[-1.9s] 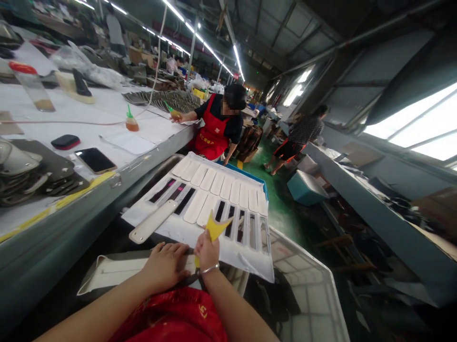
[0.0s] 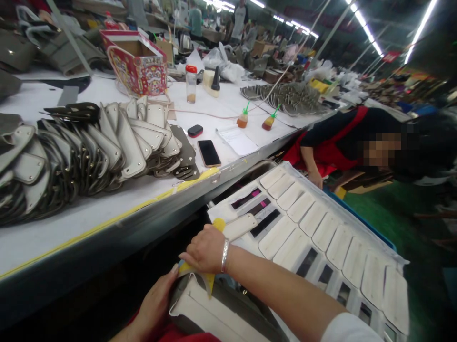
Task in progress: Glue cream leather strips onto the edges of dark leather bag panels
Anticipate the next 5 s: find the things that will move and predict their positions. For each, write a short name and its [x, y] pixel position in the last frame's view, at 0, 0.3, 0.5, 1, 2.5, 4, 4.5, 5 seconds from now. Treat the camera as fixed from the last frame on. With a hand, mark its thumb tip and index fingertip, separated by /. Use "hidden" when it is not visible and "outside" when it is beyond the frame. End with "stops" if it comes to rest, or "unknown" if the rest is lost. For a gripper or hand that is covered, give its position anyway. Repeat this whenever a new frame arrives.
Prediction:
yellow plastic scraper: [208, 266] [208, 268] [208, 269] [210, 273] outside [173, 341] outside outside
dark leather bag panel with cream base: [218, 312] [216, 313] [216, 314] [218, 312] outside [243, 331] [236, 339] [248, 333]
left hand: [176, 279]/[184, 270] [174, 293]/[180, 278] [174, 296]/[178, 282] [178, 295]/[182, 279] [168, 303]/[191, 283] [200, 268]/[207, 271] [208, 287]/[207, 276] [224, 282]/[213, 283]
right hand: [178, 258]/[193, 254] [178, 261]/[191, 257] [179, 261]/[191, 259] [184, 263]/[196, 264] outside outside outside [191, 333]/[169, 328]

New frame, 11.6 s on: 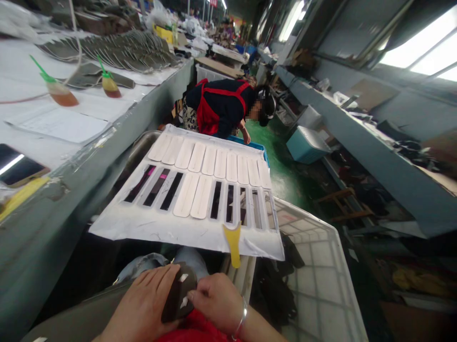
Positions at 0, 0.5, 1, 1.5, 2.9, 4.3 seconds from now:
dark leather bag panel with cream base: [129, 321] [114, 341] outside outside [112, 337] outside
cream and olive studded leather strip: [114, 307] [104, 321] [101, 330] [98, 334] [114, 316] [78, 327]
left hand: [177, 309]/[181, 269] [169, 324]/[189, 294] [171, 312]/[187, 288] [186, 307]/[187, 287] outside/[71, 324] outside
right hand: [192, 295]/[203, 309] [189, 298]/[203, 304] [189, 297]/[202, 294] [188, 296]/[202, 293] [179, 290]/[164, 269] outside/[91, 297]

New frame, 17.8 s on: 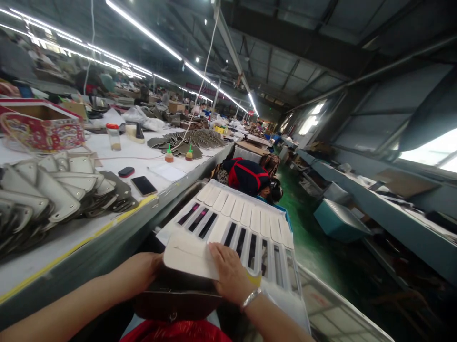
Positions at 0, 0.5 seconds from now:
left hand: [157, 270]/[174, 264] [155, 275]/[160, 278]
right hand: [217, 281]/[211, 245] [206, 285]/[206, 245]

